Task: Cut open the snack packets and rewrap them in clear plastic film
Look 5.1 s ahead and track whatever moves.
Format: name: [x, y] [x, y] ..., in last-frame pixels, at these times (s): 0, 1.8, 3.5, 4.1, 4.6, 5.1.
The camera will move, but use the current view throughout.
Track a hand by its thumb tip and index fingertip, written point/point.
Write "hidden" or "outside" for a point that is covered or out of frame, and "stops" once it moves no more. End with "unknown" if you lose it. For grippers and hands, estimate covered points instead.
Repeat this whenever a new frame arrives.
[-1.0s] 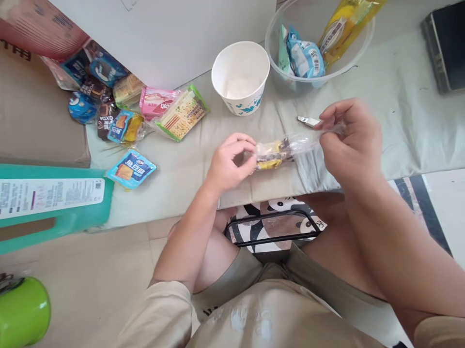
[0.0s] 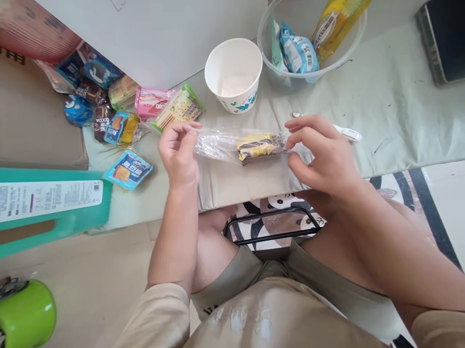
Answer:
clear plastic film: [236, 145] [232, 165] [263, 159] [233, 166] [261, 143] [250, 139]
yellow and brown snack packets: [260, 147] [281, 140] [308, 25] stops
left hand: [193, 126]/[190, 138] [208, 135]/[205, 150] [223, 147]/[225, 151] [178, 152]/[172, 169] [197, 134]/[192, 142] unknown
right hand: [290, 154]/[282, 151] [268, 157]/[268, 120] unknown

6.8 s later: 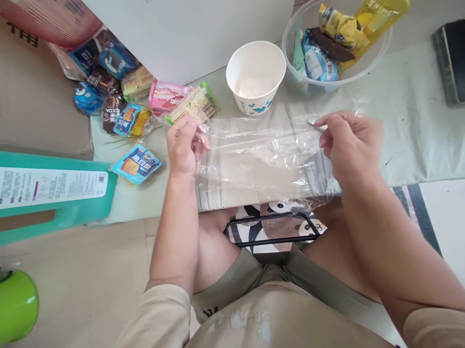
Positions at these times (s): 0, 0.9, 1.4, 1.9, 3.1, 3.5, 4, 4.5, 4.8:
clear plastic film: [263, 157] [255, 137] [285, 110] [284, 131] [285, 126] [285, 133] [266, 130] [270, 150] [271, 148]
left hand: [196, 111]/[203, 132] [135, 112]/[160, 120] [219, 128]/[209, 128] [209, 132]/[206, 129] [199, 140]/[189, 151] [200, 116]/[210, 141] [217, 142]/[206, 121] [217, 147]/[216, 124] [214, 143]/[218, 130]
right hand: [325, 123]/[313, 133] [315, 134]/[326, 129] [356, 105]/[381, 109] [359, 112]/[360, 117] [365, 122]/[387, 133] [399, 101]/[371, 116] [316, 133]/[327, 123] [330, 127]/[341, 119] [324, 131]/[334, 110]

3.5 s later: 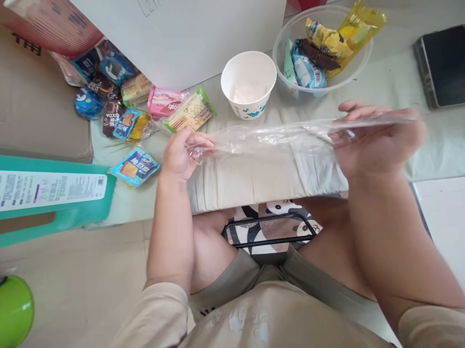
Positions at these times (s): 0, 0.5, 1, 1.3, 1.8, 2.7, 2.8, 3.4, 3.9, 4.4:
clear plastic film: [276, 136] [260, 134] [264, 152] [265, 151] [265, 148] [263, 152] [263, 152] [266, 158] [261, 159] [262, 162]
left hand: [196, 121]/[206, 145] [213, 146]/[202, 126] [213, 151]/[212, 128] [210, 146]/[214, 134] [228, 165]/[230, 136] [239, 169]/[242, 137] [239, 168]/[244, 140] [232, 172]/[233, 162] [224, 156]/[217, 137] [203, 154]/[207, 133]
right hand: [377, 108]/[355, 121] [307, 136]/[316, 127] [319, 130]/[329, 123] [315, 134]/[323, 115] [288, 158]/[281, 144] [280, 158]/[275, 164] [278, 163]/[274, 169] [264, 183]/[265, 184] [263, 180]/[260, 182] [263, 187]/[245, 177]

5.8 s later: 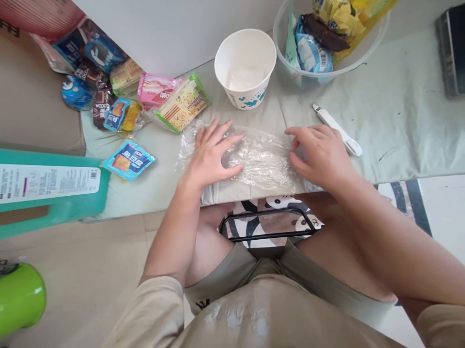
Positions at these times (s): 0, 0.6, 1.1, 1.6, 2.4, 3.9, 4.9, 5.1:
clear plastic film: [254, 158] [243, 167] [250, 179] [254, 153] [251, 141] [250, 135] [257, 163] [257, 168]
left hand: [238, 164]/[242, 139] [222, 152]/[230, 142] [234, 156]/[243, 153] [259, 189]/[264, 160] [241, 169]/[232, 136] [245, 154]/[244, 127] [252, 172]/[253, 144] [253, 179]/[257, 151]
right hand: [292, 152]/[282, 135] [299, 175]/[277, 162] [266, 195]/[267, 197] [275, 161]/[277, 165] [273, 138]/[273, 137] [253, 158]/[249, 130] [265, 145]/[263, 125] [266, 141]/[265, 142]

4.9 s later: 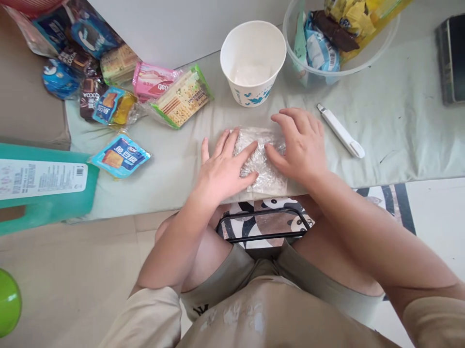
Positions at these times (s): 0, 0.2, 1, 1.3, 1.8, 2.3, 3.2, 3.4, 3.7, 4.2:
clear plastic film: [259, 162] [259, 168] [251, 167] [255, 164] [252, 140] [261, 139] stops
left hand: [254, 172]/[256, 143] [255, 179]/[260, 151] [233, 149]/[237, 141] [247, 158]/[250, 153] [249, 164]/[255, 169] [239, 159]/[248, 152] [235, 143]/[236, 136] [236, 142]/[237, 133] [233, 145]/[235, 132] [229, 144]/[228, 129]
right hand: [269, 144]/[267, 123] [270, 140]/[268, 141] [267, 153]/[257, 153] [270, 150]/[263, 140] [293, 146]/[273, 133] [279, 153]/[278, 153] [285, 139]/[291, 114] [290, 136]/[290, 116] [289, 133]/[291, 117] [291, 132]/[292, 118]

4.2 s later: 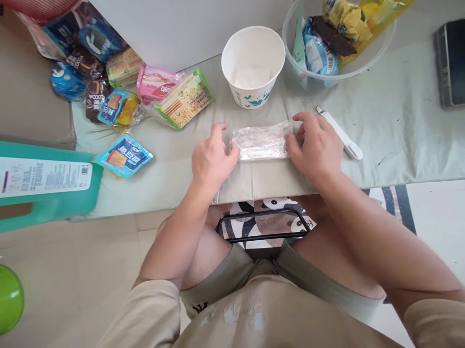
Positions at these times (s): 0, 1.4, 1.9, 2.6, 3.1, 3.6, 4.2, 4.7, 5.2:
clear plastic film: [262, 142] [268, 143] [274, 137] [274, 162] [266, 152] [272, 146] [266, 140] [263, 130] [260, 40]
left hand: [229, 145]/[228, 130] [250, 152]/[259, 139] [273, 148]/[270, 154] [253, 151]/[258, 155] [256, 159]/[254, 136] [271, 152]/[266, 150] [259, 121]/[247, 146] [252, 122]/[244, 137] [254, 32]/[250, 52]
right hand: [290, 134]/[291, 120] [284, 148]/[279, 139] [271, 143]/[281, 153] [285, 147]/[273, 152] [266, 155]/[274, 142] [268, 154]/[276, 151] [256, 154]/[267, 153] [268, 135]/[274, 140] [304, 94]/[301, 109]

